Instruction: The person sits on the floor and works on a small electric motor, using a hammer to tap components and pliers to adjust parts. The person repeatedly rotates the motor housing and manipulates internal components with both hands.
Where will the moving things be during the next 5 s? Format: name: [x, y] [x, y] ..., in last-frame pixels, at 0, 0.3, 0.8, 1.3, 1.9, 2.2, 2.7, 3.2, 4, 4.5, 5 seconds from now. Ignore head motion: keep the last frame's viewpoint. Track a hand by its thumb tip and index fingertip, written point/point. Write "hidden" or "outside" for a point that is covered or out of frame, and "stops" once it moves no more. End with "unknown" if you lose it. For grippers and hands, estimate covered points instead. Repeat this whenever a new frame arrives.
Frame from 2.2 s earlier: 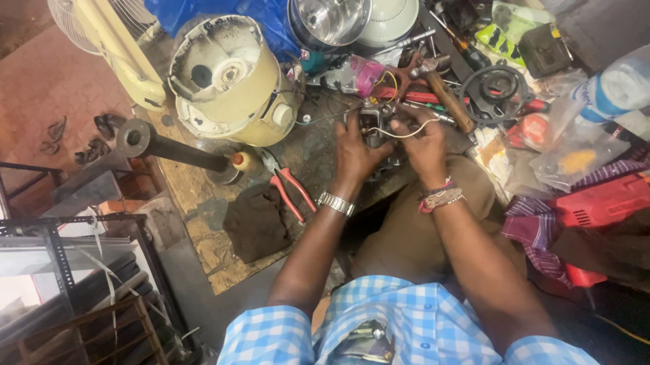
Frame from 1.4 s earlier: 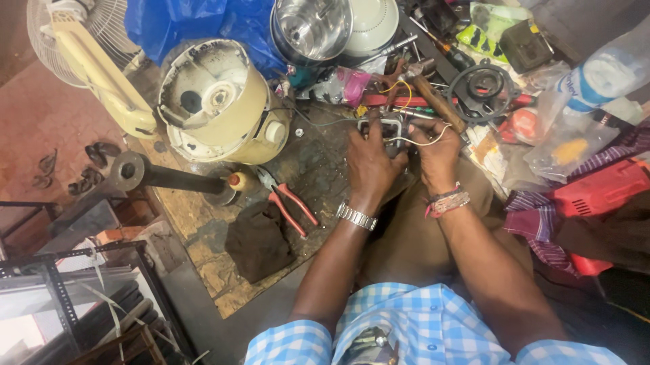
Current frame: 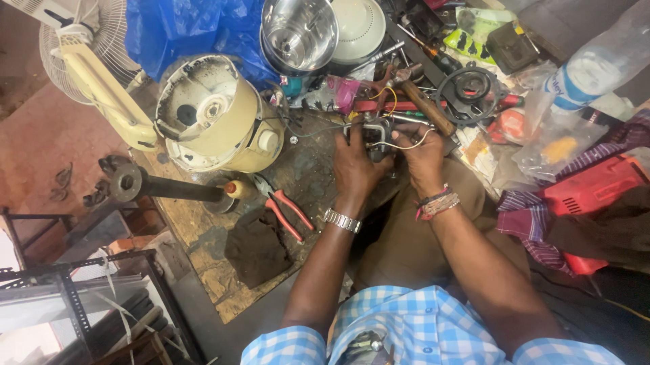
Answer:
motor stator housing with wires: [374, 138] [372, 137] [349, 142] [328, 140] [342, 139] [339, 140] [312, 112] [318, 139] [310, 141] stops
blue and copper motor rotor: hidden hidden hidden hidden hidden hidden [363, 156] [375, 155] [362, 160] [271, 134] [300, 162]
round metal motor end bracket: hidden hidden [363, 175] [345, 168] [365, 159] [368, 162] [386, 171] [390, 171] [383, 173] [391, 173] [368, 172]
left hand: [391, 160]/[358, 116] [391, 162]/[355, 115] [368, 150]/[326, 125] [337, 138]/[311, 128] [345, 139]/[330, 129] [340, 133]/[319, 124] [324, 113]/[281, 108] [342, 149]/[297, 128] [363, 163]/[352, 139] [265, 135]/[253, 123] [288, 162]/[281, 156]
right hand: [394, 135]/[396, 129] [392, 137]/[399, 127] [405, 130]/[414, 113] [343, 195]/[376, 151] [344, 179]/[380, 133] [348, 180]/[384, 137] [364, 183]/[397, 144] [403, 178]/[399, 144] [386, 185]/[385, 153] [401, 181]/[396, 154] [364, 200]/[375, 143]

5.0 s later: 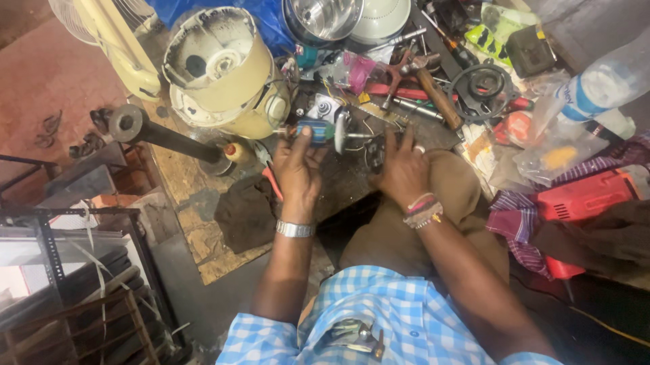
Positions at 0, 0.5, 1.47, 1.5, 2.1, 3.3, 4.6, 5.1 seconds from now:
blue and copper motor rotor: [316, 132] [342, 142] [368, 143] [368, 143] [370, 145] [320, 155] [369, 143] [368, 150]
round metal motor end bracket: [379, 153] [393, 149] [393, 149] [393, 149] [393, 149] [393, 149] [419, 145] [405, 151]
left hand: [304, 131]/[298, 124] [335, 140]/[328, 129] [362, 141]/[354, 131] [362, 141]/[354, 131] [363, 141]/[355, 131] [311, 156]/[303, 151] [369, 146]/[340, 134] [365, 149]/[342, 135]
right hand: [371, 181]/[391, 125] [393, 165]/[385, 144] [405, 162]/[406, 148] [405, 162]/[406, 148] [406, 162]/[409, 147] [488, 82]/[497, 77] [428, 160]/[429, 128] [405, 178]/[416, 134]

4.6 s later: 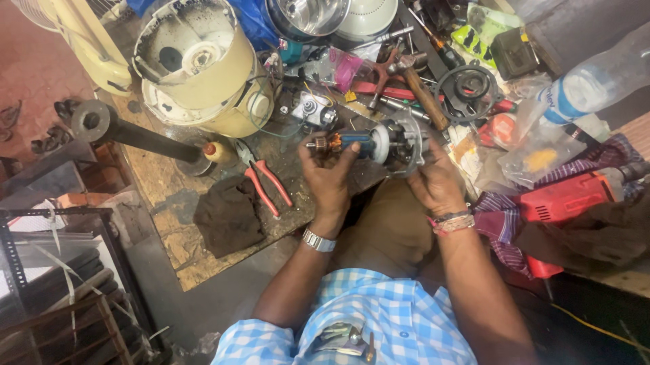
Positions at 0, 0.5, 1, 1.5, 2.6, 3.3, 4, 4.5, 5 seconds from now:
motor stator housing with wires: [315, 109] [315, 109] [315, 109] [315, 109] [315, 109] [312, 112] [321, 113] [304, 87] [319, 80]
blue and copper motor rotor: [354, 143] [353, 149] [357, 149] [362, 149] [406, 142] [428, 133] [412, 135] [400, 134] [381, 133]
round metal motor end bracket: [404, 144] [390, 150] [385, 154] [388, 153] [417, 158] [424, 150] [416, 151] [406, 149] [393, 145]
left hand: [354, 145]/[325, 133] [351, 149]/[327, 134] [359, 150]/[336, 132] [361, 149]/[340, 128] [407, 155]/[388, 88] [336, 131]/[285, 99] [343, 133]/[299, 99] [309, 91]/[296, 71] [315, 92]/[308, 62]
right hand: [413, 159]/[413, 127] [390, 177]/[400, 133] [388, 178]/[395, 134] [386, 177]/[395, 134] [422, 173]/[413, 136] [445, 171]/[427, 136] [429, 172]/[418, 130] [417, 170]/[408, 136] [386, 167]/[402, 120]

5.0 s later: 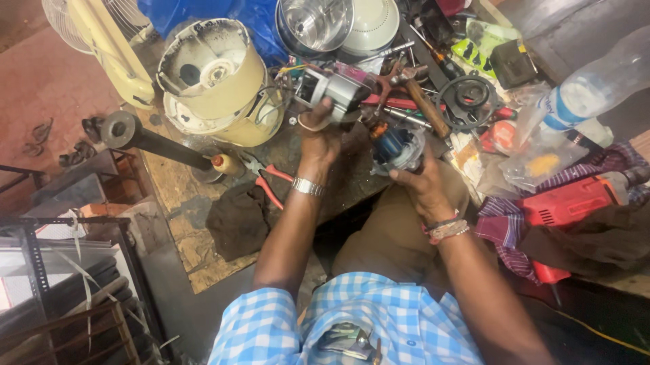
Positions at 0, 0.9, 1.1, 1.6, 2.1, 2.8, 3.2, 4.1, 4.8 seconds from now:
motor stator housing with wires: [330, 93] [359, 118] [362, 123] [346, 136] [353, 135] [350, 131] [356, 126] [360, 126] [362, 120]
blue and copper motor rotor: [388, 143] [387, 141] [388, 145] [372, 149] [378, 153] stops
round metal motor end bracket: [400, 154] [401, 151] [401, 152] [389, 157] [394, 161] [393, 153] [395, 154] [390, 161] [386, 159]
left hand: [326, 104]/[320, 77] [370, 130]/[353, 104] [371, 135]/[353, 108] [351, 141]/[334, 126] [363, 158]/[344, 131] [357, 138]/[338, 121] [368, 136]/[345, 111] [370, 140]/[344, 106] [370, 137]/[342, 99]
right hand: [393, 174]/[409, 131] [382, 171]/[401, 131] [381, 171]/[401, 130] [378, 175]/[414, 126] [317, 206]/[313, 187] [375, 171]/[398, 134] [372, 174]/[412, 124] [367, 175]/[399, 132] [385, 167]/[391, 135]

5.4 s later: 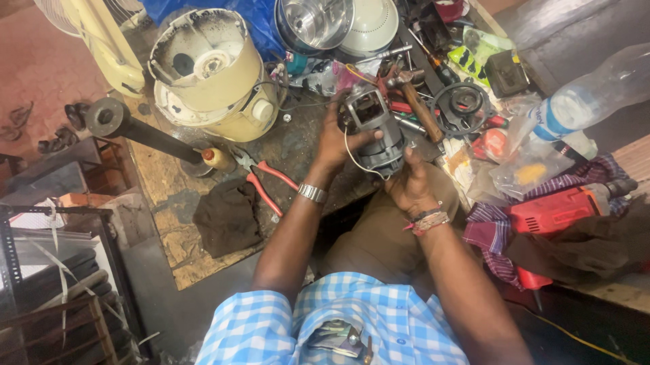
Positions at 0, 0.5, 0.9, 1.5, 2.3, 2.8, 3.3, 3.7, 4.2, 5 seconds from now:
motor stator housing with wires: [370, 116] [362, 109] [371, 114] [375, 123] [354, 118] [333, 115] [338, 115] [349, 112] [357, 116] [337, 123]
round metal motor end bracket: [384, 160] [385, 159] [389, 160] [392, 162] [378, 145] [360, 144] [364, 148] [380, 143] [384, 144] [352, 154]
left hand: [377, 136]/[350, 88] [370, 128]/[342, 84] [377, 139]/[351, 91] [381, 148]/[357, 91] [373, 138]/[334, 100] [347, 130]/[321, 104] [350, 135]/[319, 95] [364, 131]/[340, 95] [371, 137]/[345, 101] [352, 144]/[319, 103]
right hand: [408, 148]/[384, 136] [415, 142]/[383, 143] [420, 142]/[385, 145] [423, 141]/[388, 142] [415, 144]/[396, 138] [372, 160]/[368, 158] [376, 159]/[369, 155] [390, 158]/[394, 127] [388, 158]/[408, 123] [398, 150]/[411, 123]

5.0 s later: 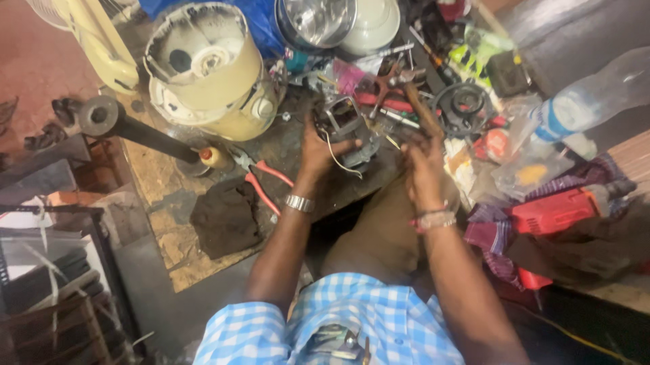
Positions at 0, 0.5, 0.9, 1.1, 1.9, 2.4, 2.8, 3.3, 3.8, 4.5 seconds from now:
motor stator housing with wires: [344, 122] [353, 129] [353, 129] [356, 127] [366, 125] [369, 128] [371, 127] [394, 125] [401, 122] [402, 121]
round metal motor end bracket: [359, 153] [361, 167] [363, 169] [363, 167] [370, 165] [372, 168] [375, 168] hidden hidden hidden
left hand: [359, 143]/[325, 101] [368, 151]/[329, 110] [372, 153]/[326, 105] [372, 152]/[330, 105] [379, 153]/[337, 101] [385, 154]/[342, 99] [386, 153]/[347, 95] [403, 153]/[376, 96] [407, 152]/[383, 92] [409, 150]/[385, 90]
right hand: [406, 150]/[419, 123] [407, 134]/[409, 129] [410, 115]/[412, 113] [406, 119]/[407, 112] [394, 126]/[408, 106] [393, 127]/[411, 107] [408, 127]/[415, 114] [417, 126]/[421, 118] stops

